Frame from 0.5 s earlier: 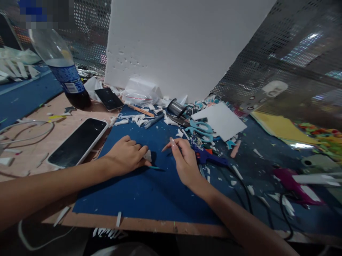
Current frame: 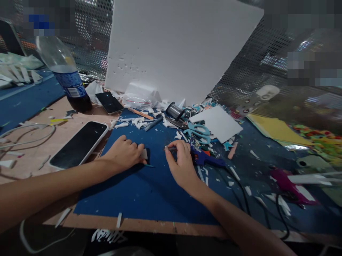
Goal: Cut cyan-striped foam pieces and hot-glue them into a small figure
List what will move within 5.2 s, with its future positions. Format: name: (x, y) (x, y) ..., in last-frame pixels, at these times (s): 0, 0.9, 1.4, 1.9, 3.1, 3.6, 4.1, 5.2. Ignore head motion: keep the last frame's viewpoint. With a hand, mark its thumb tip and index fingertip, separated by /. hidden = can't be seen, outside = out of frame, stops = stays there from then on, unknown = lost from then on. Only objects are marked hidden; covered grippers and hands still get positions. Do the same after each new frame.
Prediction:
left hand: (145, 158)/(136, 151) (146, 158)/(138, 151) (148, 166)/(135, 149) (145, 163)/(137, 149) (148, 169)/(136, 151) (149, 168)/(136, 151) (147, 167)/(136, 151) (147, 166)/(138, 151)
right hand: (167, 148)/(168, 150) (152, 175)/(151, 178) (155, 170)/(154, 173) (158, 167)/(157, 172) (213, 138)/(217, 132) (212, 137)/(208, 128) (210, 135)/(208, 128) unknown

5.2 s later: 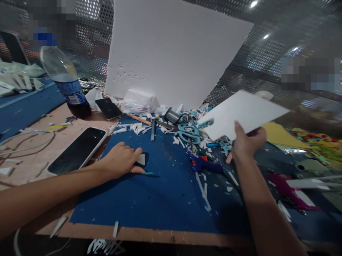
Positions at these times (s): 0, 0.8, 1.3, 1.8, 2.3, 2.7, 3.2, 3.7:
white foam sheet with cyan stripes: hidden hidden hidden (163, 154) (154, 181) (169, 210) (160, 229) (158, 209)
left hand: (144, 172)/(136, 156) (147, 172)/(133, 151) (147, 166)/(143, 149) (104, 140)/(132, 124) (147, 152)/(144, 136) (136, 138)/(142, 141) (160, 161)/(148, 171) (157, 162)/(144, 174)

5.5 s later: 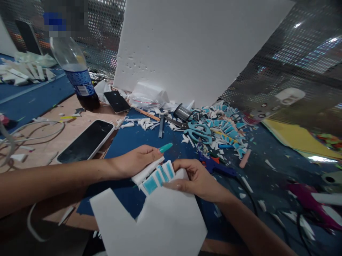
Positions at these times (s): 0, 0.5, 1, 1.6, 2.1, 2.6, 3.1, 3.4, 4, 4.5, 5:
white foam sheet with cyan stripes: (152, 217) (160, 219) (156, 214) (139, 227) (142, 225) (144, 222) (143, 223) (146, 222) (146, 224) (147, 221) (147, 220)
white foam offcut strip: (147, 171) (143, 137) (143, 140) (144, 144) stops
left hand: (172, 153)/(155, 165) (149, 120)/(144, 134) (167, 152)/(155, 165) (139, 189)/(143, 180) (146, 190)/(151, 174) (143, 194)/(147, 182) (142, 191)/(144, 177) (145, 194)/(148, 181) (141, 194)/(146, 183) (142, 193)/(150, 183) (146, 191)/(148, 178)
right hand: (171, 185)/(174, 181) (168, 185)/(168, 179) (165, 177)/(170, 171) (163, 175)/(168, 179) (166, 169)/(172, 176) (189, 144)/(189, 155) (211, 126)/(214, 126) (186, 142)/(184, 149) (176, 180)/(167, 174) (173, 176)/(167, 171) (173, 178)/(166, 174)

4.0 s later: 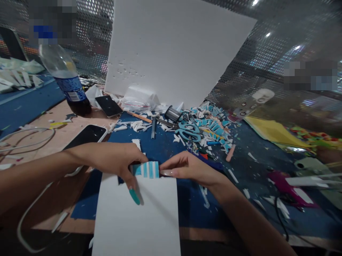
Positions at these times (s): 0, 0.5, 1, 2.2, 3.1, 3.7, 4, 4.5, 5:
white foam sheet with cyan stripes: (138, 213) (140, 211) (140, 210) (137, 211) (145, 210) (170, 136) (156, 110) stops
small cyan-striped foam strip: hidden hidden hidden hidden (158, 163) (179, 146) (187, 139) (168, 156) (155, 164)
left hand: (135, 191)/(140, 181) (136, 189)/(143, 180) (139, 187)/(142, 175) (138, 191)/(142, 179) (143, 190)/(143, 177) (144, 123)/(141, 123) (145, 123)/(146, 123) (147, 162)/(157, 139) (133, 171)/(145, 146)
right hand: (166, 174)/(158, 170) (163, 171)/(158, 167) (163, 172)/(157, 170) (172, 141)/(174, 154) (156, 161)/(166, 173) (204, 127)/(196, 141) (189, 132)/(185, 144) (166, 150)/(165, 162) (156, 165)/(147, 163)

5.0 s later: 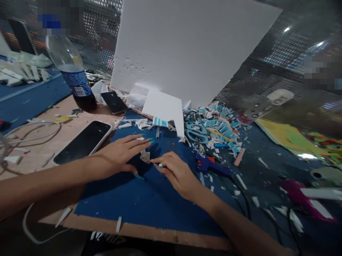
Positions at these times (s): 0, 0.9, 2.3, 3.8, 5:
small cyan-striped foam strip: (160, 166) (161, 163) (171, 152) (154, 154) (148, 145)
blue hot glue gun: (209, 165) (209, 165) (209, 165) (206, 164) (217, 149)
left hand: (136, 171)/(149, 146) (137, 170)/(142, 137) (144, 168)/(152, 136) (153, 159)/(159, 146) (149, 151)/(151, 138)
right hand: (161, 167)/(151, 164) (161, 163)/(152, 163) (168, 152)/(170, 164) (207, 164)/(205, 146) (199, 164)/(197, 161)

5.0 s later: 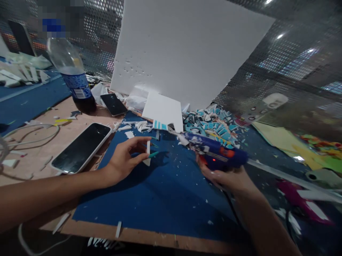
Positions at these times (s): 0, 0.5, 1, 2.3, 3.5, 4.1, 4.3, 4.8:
small cyan-striped foam strip: (149, 148) (150, 150) (151, 150) (150, 151) (151, 152) (154, 160) (154, 162) (163, 156)
blue hot glue gun: (216, 152) (191, 155) (189, 157) (187, 157) hidden (212, 165) stops
left hand: (149, 153)/(151, 140) (150, 155)/(153, 142) (150, 156)/(153, 143) (150, 156)/(154, 144) (150, 156)/(154, 143) (153, 166)/(160, 151) (153, 168)/(161, 154) (152, 168)/(149, 140)
right hand: (199, 167)/(197, 164) (179, 163)/(181, 169) (177, 165)/(188, 177) (176, 166)/(179, 169) unknown

